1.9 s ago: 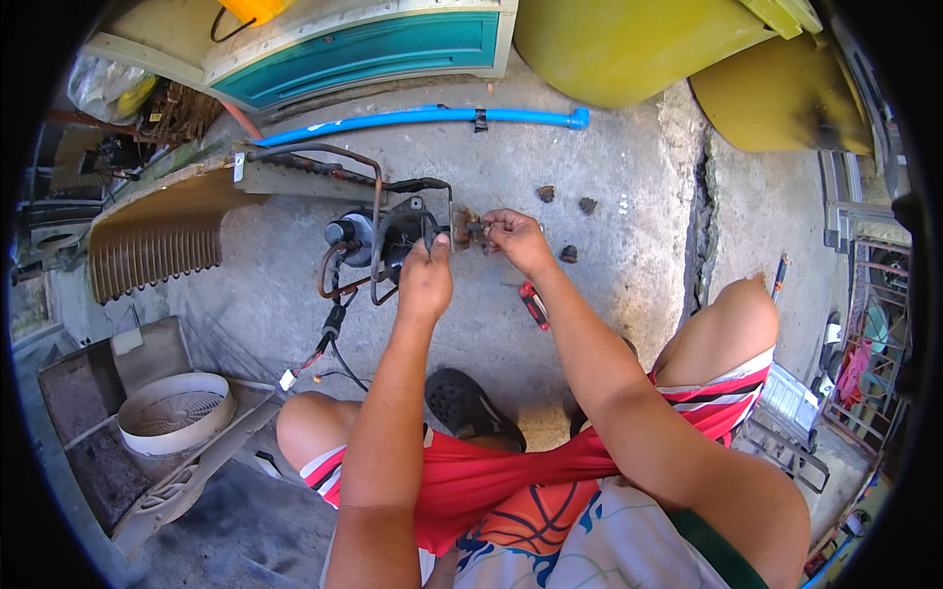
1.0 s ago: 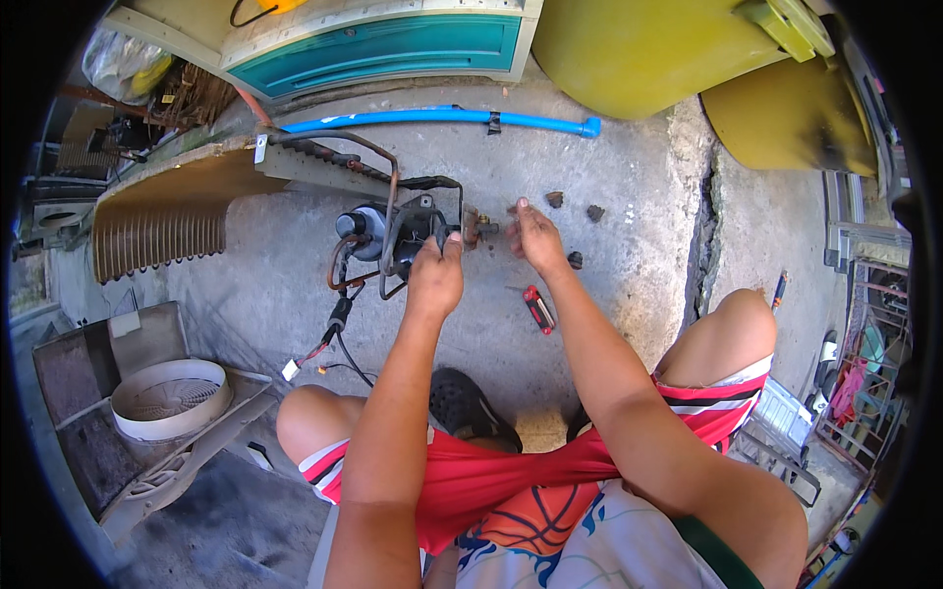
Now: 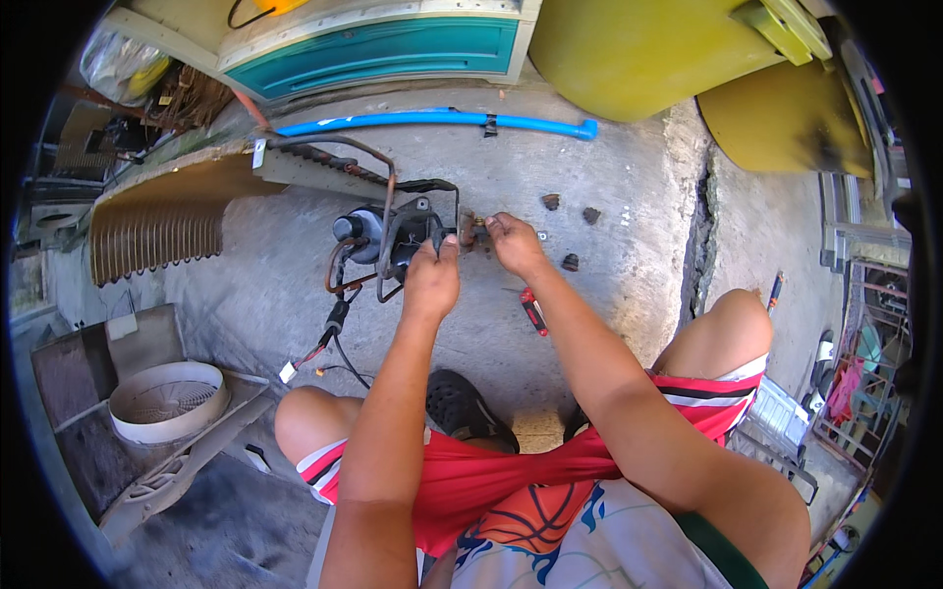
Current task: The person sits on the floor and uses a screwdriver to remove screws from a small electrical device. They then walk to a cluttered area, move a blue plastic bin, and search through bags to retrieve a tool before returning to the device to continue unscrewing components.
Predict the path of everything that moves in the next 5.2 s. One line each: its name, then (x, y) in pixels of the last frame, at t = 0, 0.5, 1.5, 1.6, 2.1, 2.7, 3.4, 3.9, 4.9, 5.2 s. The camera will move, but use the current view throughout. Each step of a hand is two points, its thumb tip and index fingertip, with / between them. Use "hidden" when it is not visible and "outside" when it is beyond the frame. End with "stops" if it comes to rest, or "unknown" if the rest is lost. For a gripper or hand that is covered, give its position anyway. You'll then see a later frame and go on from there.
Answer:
black compressor with copper tubing: (408, 237) (402, 224) (626, 213) (626, 213) hidden hidden hidden hidden hidden hidden
left hand: (450, 237)/(445, 251) (442, 233)/(436, 248) (625, 303)/(580, 283) (666, 224)/(620, 211) (850, 165)/(833, 158) (897, 232)/(887, 222) (910, 279)/(907, 272) (900, 285)/(898, 281) (906, 271)/(900, 258) unknown
right hand: (487, 220)/(493, 232) (478, 220)/(474, 234) (679, 545)/(664, 549) (686, 553)/(669, 554) (803, 491)/(786, 494) (800, 465)/(791, 466) unknown

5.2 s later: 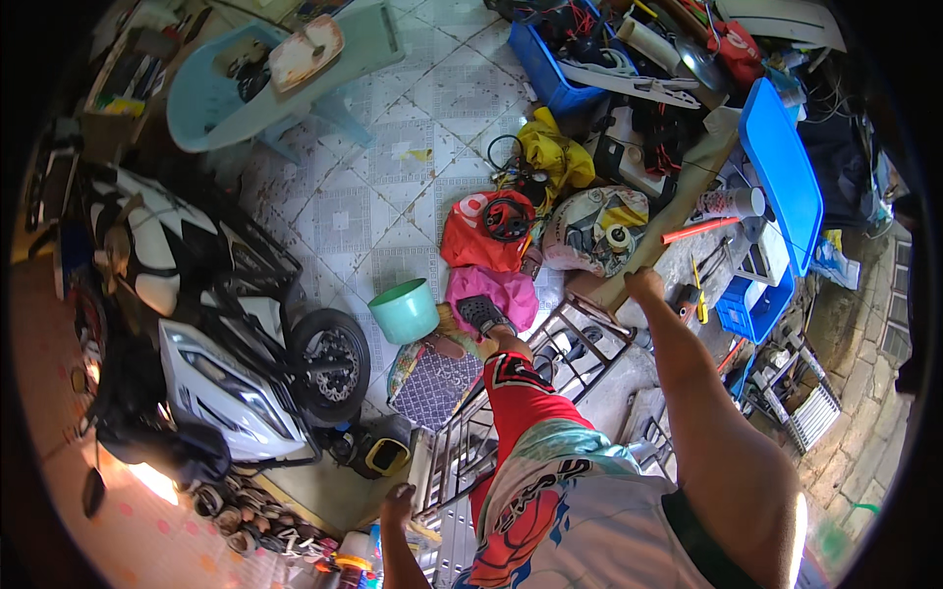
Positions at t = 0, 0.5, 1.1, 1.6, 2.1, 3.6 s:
left hand: (412, 490)/(408, 487) (306, 457)/(298, 450) (303, 336)/(299, 337) (315, 130)/(319, 134) (386, 52)/(387, 60) outside
right hand: (626, 275)/(636, 276) (621, 293)/(626, 291) (614, 291)/(613, 285) (582, 293)/(580, 299) (590, 214)/(586, 222) (566, 69)/(553, 124)

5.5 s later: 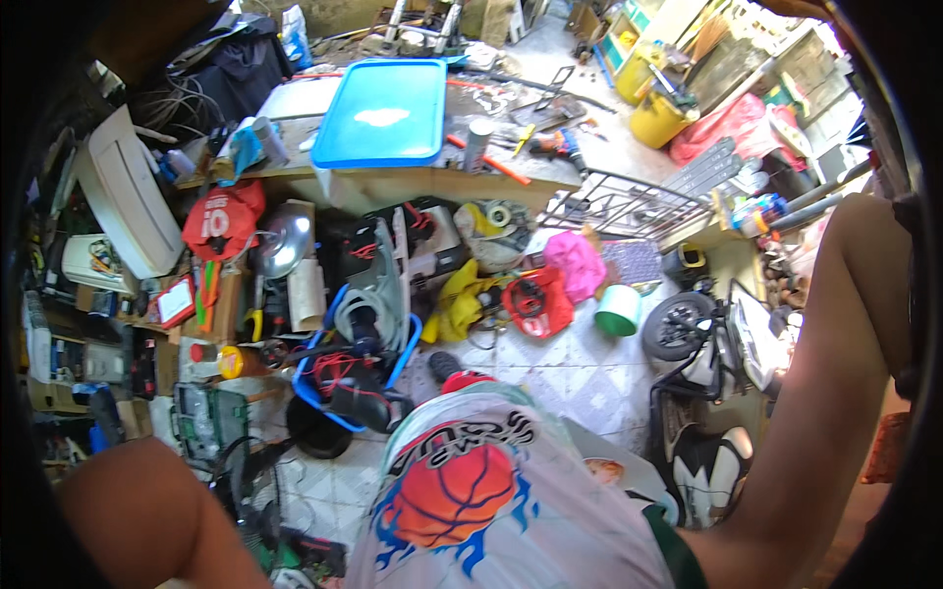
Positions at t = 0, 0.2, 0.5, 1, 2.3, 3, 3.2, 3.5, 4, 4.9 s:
right hand: (870, 148)/(869, 132) (844, 153)/(845, 140) (598, 244)/(609, 225) (556, 344)/(557, 347) (539, 315)/(538, 319) (454, 401)/(449, 395) (441, 462)/(447, 454) (409, 483)/(416, 475) (370, 541)/(378, 544) (234, 499)/(245, 496)

